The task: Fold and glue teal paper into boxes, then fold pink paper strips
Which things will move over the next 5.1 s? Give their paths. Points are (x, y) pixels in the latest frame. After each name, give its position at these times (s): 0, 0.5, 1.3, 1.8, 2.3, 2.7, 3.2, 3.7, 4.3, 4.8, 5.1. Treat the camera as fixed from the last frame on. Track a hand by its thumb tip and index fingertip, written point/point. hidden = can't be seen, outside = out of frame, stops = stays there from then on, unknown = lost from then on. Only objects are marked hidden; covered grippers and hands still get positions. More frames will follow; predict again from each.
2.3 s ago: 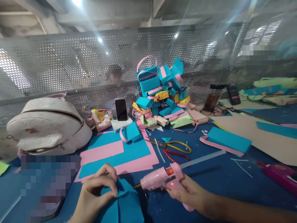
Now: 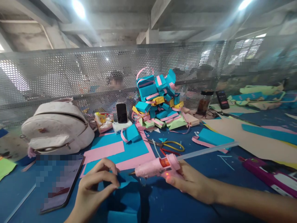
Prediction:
teal paper box: (123, 201) (124, 198) (124, 195) (124, 195) (123, 195) (122, 195) (122, 192) (112, 173) (119, 177) stops
pink hot glue gun: (161, 167) (164, 169) (167, 169) (168, 163) (164, 163) (162, 164) (166, 166) (175, 153) (149, 180) (147, 179) (147, 177)
left hand: (119, 181)/(119, 187) (118, 180)/(118, 186) (117, 177)/(117, 183) (117, 176)/(117, 181) (120, 175)/(115, 169) (122, 175)/(119, 179) (121, 174)/(119, 175) (112, 168)/(117, 163) (114, 176)/(126, 165) stops
right hand: (163, 177)/(147, 176) (167, 180)/(150, 183) (171, 182)/(156, 183) (171, 174)/(175, 181) (167, 174)/(170, 181) (165, 177)/(168, 183) (169, 177)/(170, 183) (175, 164)/(173, 170) (151, 200)/(144, 191) (149, 197)/(143, 191) (149, 195)/(143, 192)

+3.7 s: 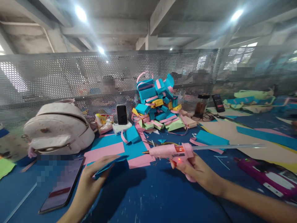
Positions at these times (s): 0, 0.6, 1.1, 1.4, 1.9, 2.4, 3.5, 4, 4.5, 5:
teal paper box: (114, 171) (120, 176) stops
pink hot glue gun: (174, 152) (147, 179) (145, 179) (145, 178) (143, 177) (141, 178) (152, 172) (154, 171) (156, 170) (158, 167)
left hand: (114, 167)/(119, 162) (116, 175)/(127, 165) (113, 177)/(128, 166) (114, 176)/(127, 167) (115, 176)/(127, 167) (116, 175)/(127, 166) (112, 178)/(127, 166) (112, 177)/(128, 166) stops
right hand: (175, 161)/(173, 168) (152, 194)/(145, 188) (150, 192)/(144, 188) (150, 190)/(144, 189) (149, 190)/(138, 184) (149, 189)/(132, 182) (158, 182)/(145, 178) (160, 180)/(146, 177) (161, 179)/(150, 178) (163, 175)/(157, 180)

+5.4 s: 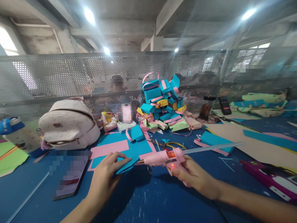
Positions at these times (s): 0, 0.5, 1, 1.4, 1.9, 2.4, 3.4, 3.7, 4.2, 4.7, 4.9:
teal paper box: (127, 168) (125, 165) (126, 168) (128, 170) (130, 173) (136, 185) (134, 166) (136, 177) (136, 182) (137, 183) (137, 184)
pink hot glue gun: (167, 157) (181, 139) (205, 142) (208, 146) (212, 150) stops
left hand: (119, 168)/(133, 160) (124, 157)/(126, 162) (125, 159)/(126, 164) (127, 161)/(129, 166) (128, 163)/(130, 168) (134, 171)/(133, 174) (122, 166)/(122, 169) (124, 174)/(127, 179) (127, 179)/(130, 185) (129, 179)/(132, 182) (131, 180)/(132, 183)
right hand: (169, 166)/(170, 175) (180, 142)/(187, 157) (200, 147)/(203, 155) (207, 151)/(209, 160) (228, 175)/(224, 169) (153, 181)/(149, 170) (151, 168)/(152, 143) (144, 170)/(143, 164) (146, 173)/(147, 173) (147, 173)/(147, 174) (147, 175)/(148, 177)

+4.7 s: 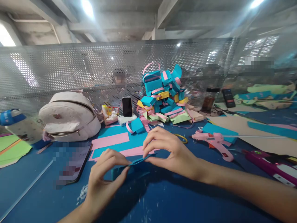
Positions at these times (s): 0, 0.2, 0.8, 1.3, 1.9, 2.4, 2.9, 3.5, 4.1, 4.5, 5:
left hand: (127, 165)/(130, 167) (129, 165)/(130, 167) (130, 168)/(132, 171) (129, 169)/(133, 172) (133, 170)/(133, 173) (133, 171)/(134, 174) (131, 168)/(132, 172) (128, 163)/(127, 167) (128, 163)/(127, 167) (131, 167)/(131, 172) (133, 171)/(134, 175)
right hand: (145, 158)/(145, 159) (145, 160)/(146, 161) (144, 165)/(144, 162) (144, 161)/(147, 163) (144, 166)/(147, 167) (144, 168)/(145, 168) (144, 167)/(146, 166) (149, 158)/(150, 158) (151, 154)/(153, 156) (149, 167)/(153, 166) (144, 173)/(143, 169)

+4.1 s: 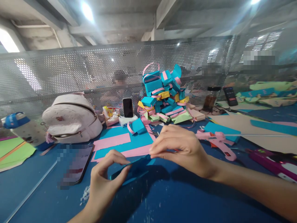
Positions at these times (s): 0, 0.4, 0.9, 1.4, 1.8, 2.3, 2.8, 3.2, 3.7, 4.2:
teal paper box: (135, 170) (136, 172) (137, 172) (137, 173) (136, 173) (137, 173) (137, 172) (137, 173) (138, 175) (135, 167)
left hand: (129, 163)/(128, 167) (132, 168)/(133, 172) (135, 171)/(136, 176) (135, 173)/(136, 177) (137, 175)/(137, 181) (137, 175)/(137, 180) (137, 174)/(138, 178) (137, 171)/(137, 177) (141, 172)/(151, 173) (131, 159)/(130, 174)
right hand: (151, 154)/(153, 156) (149, 167)/(153, 166) (145, 173)/(144, 169) (145, 171)/(146, 170) (144, 173)/(144, 173) (144, 171)/(145, 172) (145, 171)/(146, 172) (142, 175)/(144, 170) (144, 169)/(144, 168) (159, 131)/(158, 141)

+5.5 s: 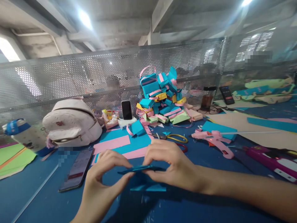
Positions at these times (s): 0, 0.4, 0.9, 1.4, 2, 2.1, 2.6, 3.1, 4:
teal paper box: (143, 178) (143, 177) (144, 170) (144, 177) (143, 178) (143, 178) (143, 176) (142, 175) (141, 173)
left hand: (132, 169)/(131, 170) (134, 170)/(132, 175) (131, 172)/(130, 177) (136, 173)/(135, 177) (134, 173)/(132, 179) (134, 173)/(132, 180) (134, 170)/(129, 178) (134, 170)/(135, 172) (116, 161)/(131, 170)

